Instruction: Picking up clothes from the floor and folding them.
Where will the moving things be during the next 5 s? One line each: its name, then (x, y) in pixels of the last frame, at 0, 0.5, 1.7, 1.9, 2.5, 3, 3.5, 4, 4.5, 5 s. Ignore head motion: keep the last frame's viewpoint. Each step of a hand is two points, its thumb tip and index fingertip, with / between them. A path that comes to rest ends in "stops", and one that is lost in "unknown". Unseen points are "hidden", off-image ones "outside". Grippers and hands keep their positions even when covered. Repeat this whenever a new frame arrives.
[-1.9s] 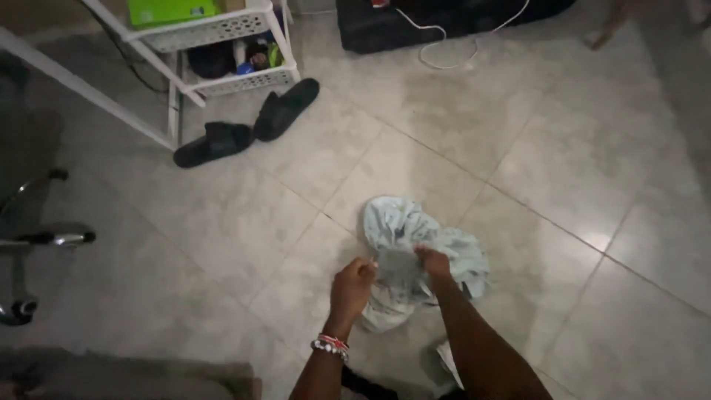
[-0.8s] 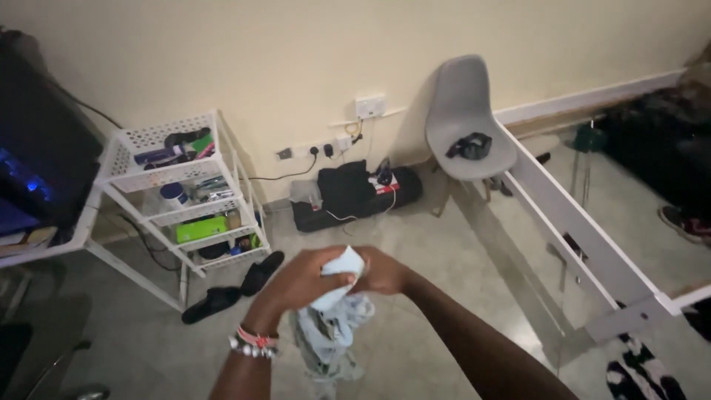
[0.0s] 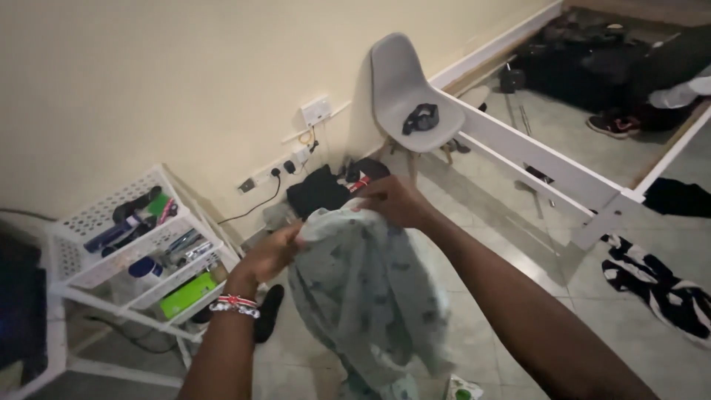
light blue patterned cloth: (367, 294) (328, 278) (347, 271) (355, 260) (337, 241) (339, 269) (302, 251) (332, 266) (297, 255) (269, 253)
left hand: (312, 247)/(313, 224) (299, 225)/(290, 221) (315, 206)/(296, 189) (286, 217)/(280, 218) (253, 203)/(259, 201) (333, 260)/(335, 257) (215, 158)/(226, 161) (326, 212)/(295, 226) (258, 183)/(249, 182) (190, 198)/(176, 204)
right hand: (355, 212)/(355, 205) (351, 220)/(348, 213) (348, 199)/(343, 175) (366, 176)/(359, 158) (398, 165)/(379, 152) (352, 148)/(334, 141) (354, 263)/(364, 248) (329, 197)/(338, 192) (337, 297)/(345, 277) (366, 201)/(359, 208)

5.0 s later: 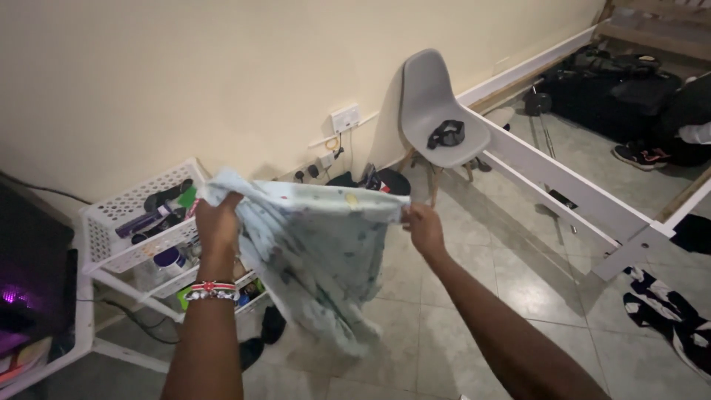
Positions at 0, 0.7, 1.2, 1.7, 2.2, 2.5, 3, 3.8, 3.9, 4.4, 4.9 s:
light blue patterned cloth: (311, 250) (333, 277) (356, 299) (370, 294) (383, 278) (368, 288) (374, 290) (370, 274) (363, 280) (365, 247) (376, 279)
left hand: (245, 188)/(228, 193) (271, 234)/(249, 237) (241, 229)/(225, 243) (251, 230)/(252, 228) (260, 242)/(247, 241) (260, 240)/(247, 243) (259, 230)/(246, 235) (232, 229)/(212, 223) (222, 225)/(206, 227) (229, 230)/(215, 240) (227, 208)/(223, 213)
right hand: (407, 207)/(399, 213) (424, 190)/(419, 203) (455, 184)/(445, 191) (448, 197)/(440, 187) (446, 200)/(440, 205) (442, 198)/(456, 201) (459, 187)/(473, 188) (484, 184)/(486, 183) (490, 169)/(489, 179) (491, 186)/(499, 185) (506, 166)/(507, 172)

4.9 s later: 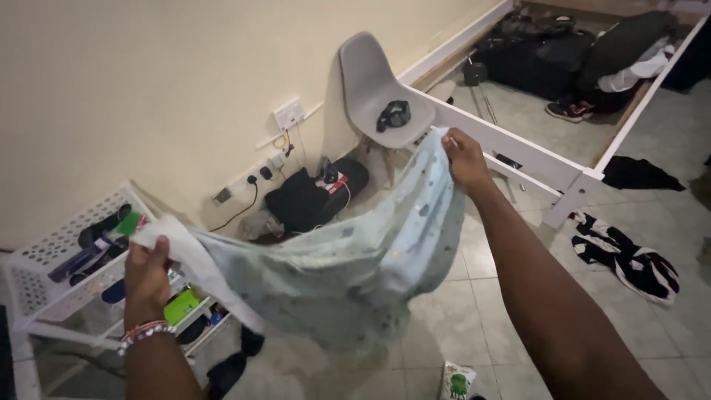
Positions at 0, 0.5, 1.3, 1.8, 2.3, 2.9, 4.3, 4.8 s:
light blue patterned cloth: (333, 272) (334, 257) (329, 267) (327, 273) (329, 282) (318, 289) (381, 296) (356, 269)
left hand: (164, 230)/(161, 236) (163, 267)/(154, 257) (141, 237)/(152, 243) (144, 254)/(126, 233) (103, 276)/(65, 279) (158, 245)/(146, 247) (319, 208)/(328, 192) (204, 224)/(190, 231)
right hand: (439, 140)/(441, 145) (444, 155)/(452, 125) (439, 180)/(425, 159) (438, 166)/(437, 135) (470, 136)/(455, 136) (451, 166)/(444, 161) (399, 183)/(407, 169) (486, 139)/(489, 152)

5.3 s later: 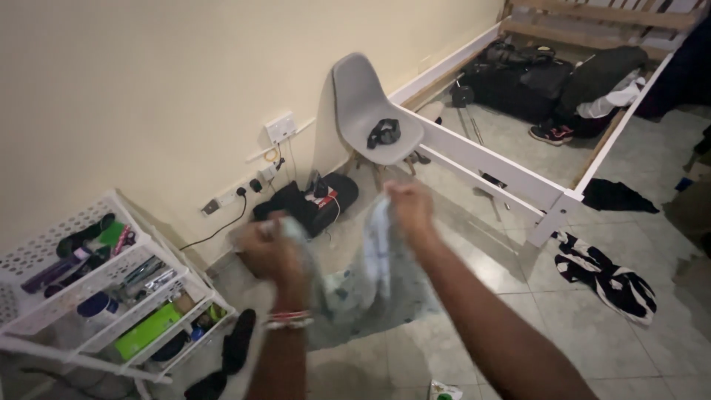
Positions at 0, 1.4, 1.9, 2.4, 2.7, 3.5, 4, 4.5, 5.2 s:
light blue patterned cloth: (355, 289) (342, 265) (309, 282) (304, 293) (311, 285) (332, 289) (325, 266) (315, 252) (298, 290)
left hand: (270, 222)/(253, 230) (297, 193)/(303, 178) (267, 184)/(268, 174) (245, 185)/(243, 170) (249, 183)/(246, 167) (257, 199)/(258, 182) (215, 210)/(212, 196) (188, 213)/(183, 202) (156, 237)/(163, 239)
right hand: (408, 182)/(403, 180) (352, 232)/(346, 237) (336, 271)/(329, 251) (327, 304)/(328, 300) (337, 305)/(341, 309) (381, 288)/(374, 283) (408, 239)/(412, 238) (397, 226)/(402, 219) (417, 214)/(421, 203)

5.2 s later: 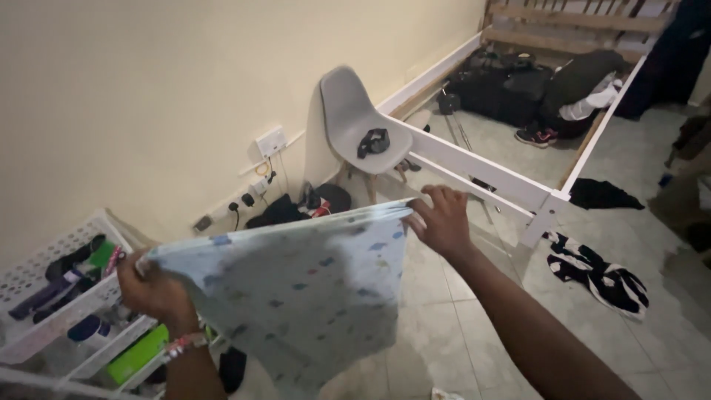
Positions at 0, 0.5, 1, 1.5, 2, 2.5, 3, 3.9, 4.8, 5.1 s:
light blue patterned cloth: (294, 294) (307, 283) (306, 260) (312, 264) (332, 280) (341, 272) (319, 271) (301, 266) (288, 256) (294, 226)
left hand: (151, 248)/(158, 250) (177, 261)/(174, 251) (165, 231)/(161, 222) (168, 248)/(170, 235) (261, 201)/(264, 202) (335, 215)/(307, 184) (275, 209)/(278, 190) (246, 210)/(242, 193) (219, 206)/(224, 200) (229, 175)/(234, 170)
right hand: (408, 215)/(412, 205) (414, 208)/(415, 201) (407, 182)/(421, 174) (425, 189)/(419, 185) (346, 184)/(350, 183) (335, 196)/(324, 185) (358, 258)/(355, 231) (357, 217)/(355, 201) (330, 190)/(350, 188) (330, 164)/(345, 162)

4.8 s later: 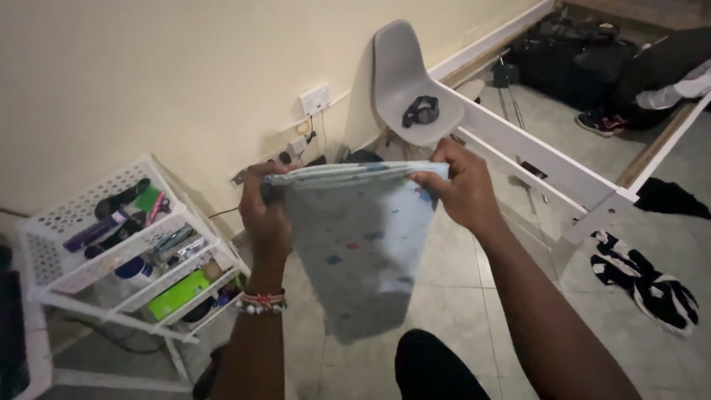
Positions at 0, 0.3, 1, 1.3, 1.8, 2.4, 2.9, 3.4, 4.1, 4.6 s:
light blue patterned cloth: (358, 244) (360, 209) (381, 75) (375, 39) (366, 16) (368, 51) (367, 24) (369, 24) (370, 30) (373, 32)
grey plastic chair: (410, 91) (410, 91) (410, 91) (410, 91) (410, 91) (412, 102) (410, 109) (413, 114) (420, 120) (429, 126)
left hand: (287, 180)/(294, 174) (294, 143)/(299, 137) (337, 54)/(341, 52) (339, 18)/(343, 14) outside (350, 14)/(352, 13) (352, 18)/(352, 20) (353, 7)/(353, 18) (352, 14)/(350, 24) (356, 18)/(355, 19)
right hand: (410, 175)/(433, 175) (406, 142)/(423, 142) (409, 44)/(419, 43) (406, 15)/(417, 17) outside (389, 41)/(386, 40) (379, 63)/(376, 54) (384, 58)/(379, 54) (389, 66)/(384, 60) (393, 79)/(392, 71)

